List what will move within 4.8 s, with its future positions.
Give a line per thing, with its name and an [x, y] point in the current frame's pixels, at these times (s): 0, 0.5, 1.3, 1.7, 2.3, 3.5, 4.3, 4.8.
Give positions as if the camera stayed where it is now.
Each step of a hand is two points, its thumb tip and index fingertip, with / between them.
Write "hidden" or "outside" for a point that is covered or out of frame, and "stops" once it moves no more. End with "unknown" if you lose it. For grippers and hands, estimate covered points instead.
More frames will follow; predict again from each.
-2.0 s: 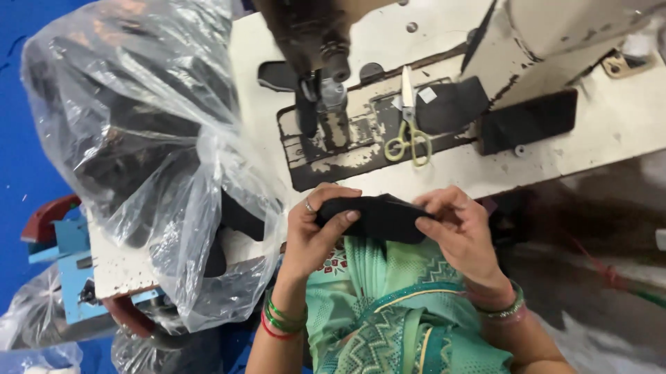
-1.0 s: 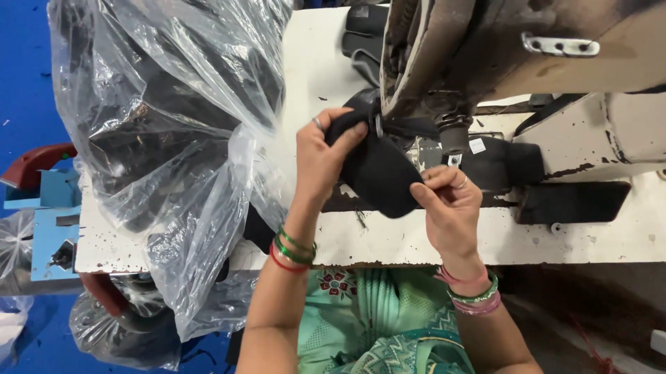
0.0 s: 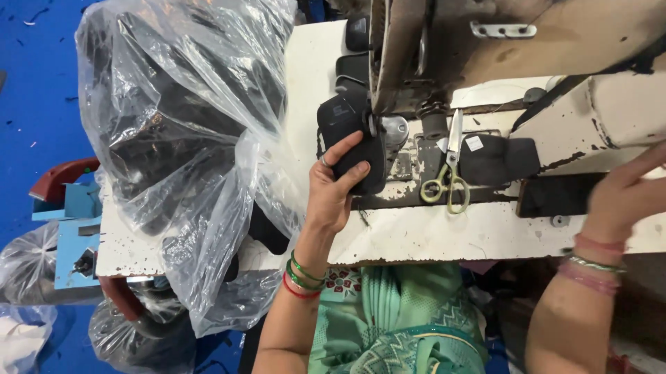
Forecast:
black padded fabric piece: [351, 142] [354, 143] [343, 123] [340, 150] [338, 154] [351, 175] [342, 147] [341, 124]
left hand: [366, 170]/[359, 139] [368, 177]/[360, 134] [368, 154]/[353, 110] [371, 172]/[346, 135] [344, 163]/[319, 135] [359, 200]/[330, 178] [359, 172]/[314, 147] [356, 151]/[314, 108]
right hand: [657, 151]/[652, 150] [421, 175]/[405, 172] [385, 169]/[379, 173] [380, 175]/[372, 174] [378, 170]/[371, 181] [383, 172]/[380, 171] [503, 148]/[515, 145] outside

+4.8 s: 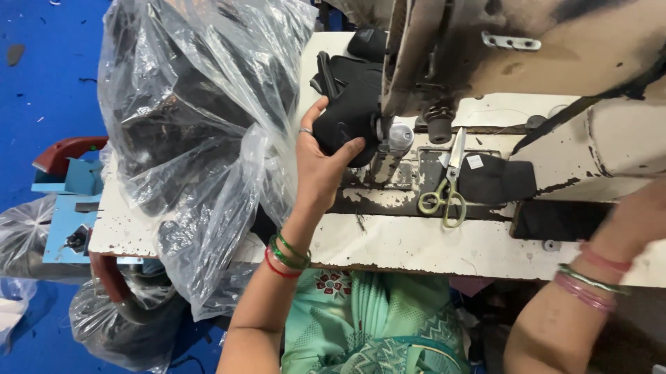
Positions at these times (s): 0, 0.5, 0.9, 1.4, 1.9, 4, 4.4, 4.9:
black padded fabric piece: [351, 116] [338, 133] stops
black padded fabric piece: hidden hidden [251, 221] [349, 228] [373, 240] [369, 124] [369, 109] [350, 102]
left hand: [362, 143]/[326, 99] [275, 216]/[286, 203] [275, 222]/[227, 192] [301, 243]/[317, 232] [350, 216]/[349, 204] [378, 161]/[374, 117] [380, 143]/[376, 97] [379, 134]/[357, 93]
right hand: [661, 177]/[653, 167] [554, 201]/[552, 199] [294, 270]/[283, 257] [375, 245]/[371, 210] [410, 267]/[420, 254] outside [448, 204]/[451, 196] [407, 215]/[408, 207]

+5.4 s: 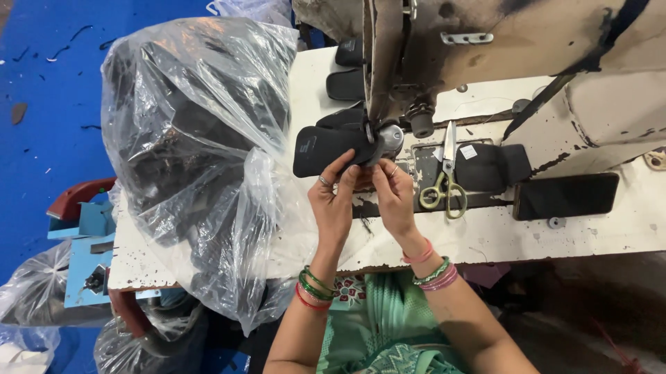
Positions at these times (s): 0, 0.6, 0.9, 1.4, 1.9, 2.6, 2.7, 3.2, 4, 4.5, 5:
black padded fabric piece: [335, 151] [340, 147] [336, 146] [335, 157] [353, 172] [352, 152] [349, 148] [339, 122] [350, 123] stops
black padded fabric piece: hidden hidden hidden hidden hidden hidden hidden hidden [238, 281] [243, 275] [377, 215]
left hand: [354, 168]/[351, 154] [358, 166]/[352, 147] [321, 153]/[298, 134] [327, 164]/[303, 145] [355, 194]/[337, 182] [360, 173]/[334, 166] [358, 169]/[331, 162] [350, 143]/[320, 125] [218, 242]/[212, 234] [235, 268]/[231, 256] [393, 264]/[386, 219]
right hand: [376, 167]/[361, 165] [367, 173]/[357, 169] [370, 164]/[364, 181] [375, 150]/[369, 166] [376, 166]/[378, 163] [402, 165]/[405, 155] [439, 155]/[440, 149] [633, 149]/[642, 141] [439, 203]/[438, 198] [376, 253]/[369, 245] [406, 240]/[411, 215]

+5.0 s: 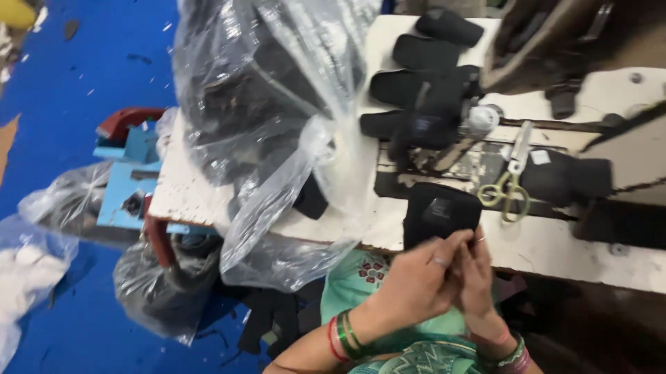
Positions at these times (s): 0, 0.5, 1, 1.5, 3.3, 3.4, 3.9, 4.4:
black padded fabric piece: [441, 220] [493, 253] [485, 229] [473, 207] [450, 115] [454, 112] [443, 97] [423, 105]
left hand: [454, 275]/[460, 227] [498, 240]/[496, 197] [474, 209]/[468, 196] [469, 175]/[469, 162] [451, 155]/[449, 108] [452, 151]/[451, 102] [453, 133]/[439, 86] [432, 138]/[430, 114]
right hand: [457, 252]/[468, 228] [488, 259]/[512, 233] [507, 263]/[528, 253] [499, 248]/[510, 246] unknown

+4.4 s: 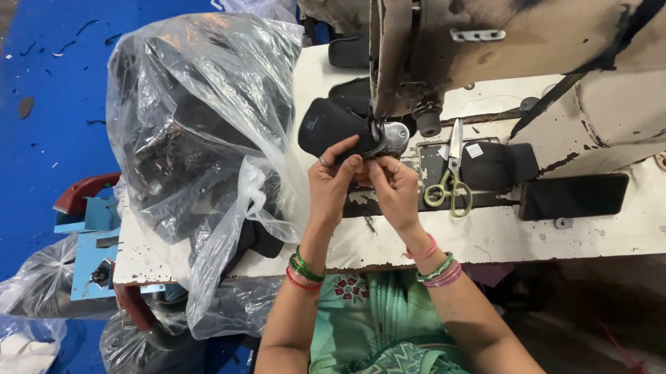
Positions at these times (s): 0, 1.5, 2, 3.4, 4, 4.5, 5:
black padded fabric piece: [338, 132] [351, 163] [360, 174] [344, 139] [348, 142] stops
black padded fabric piece: hidden hidden hidden hidden [231, 236] [401, 239] [404, 241]
left hand: [358, 159]/[352, 136] [339, 178]/[323, 162] [360, 191]/[346, 182] [336, 159]/[308, 143] [220, 236]/[213, 219] [359, 253]/[344, 219] [390, 237]/[381, 213]
right hand: [374, 165]/[361, 166] [385, 160]/[377, 173] [387, 163]/[388, 164] unknown

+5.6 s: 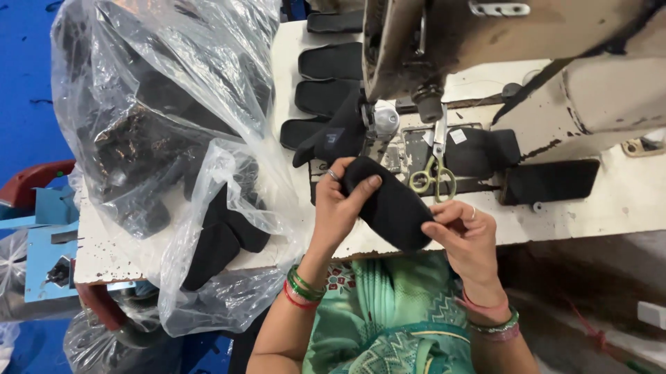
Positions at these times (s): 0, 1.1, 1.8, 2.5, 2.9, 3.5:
black padded fabric piece: [388, 204] [348, 136] [351, 115] [343, 99] [340, 133] [334, 137]
left hand: [375, 178]/[369, 168] [359, 161]/[352, 132] [363, 151]/[352, 109] [367, 130]/[342, 92] [355, 150]/[345, 124] [356, 151]/[352, 130]
right hand: [425, 233]/[437, 226] [396, 166]/[401, 156] [654, 140]/[653, 124] [412, 214]/[412, 205] [382, 184]/[379, 173] [369, 148]/[365, 152]

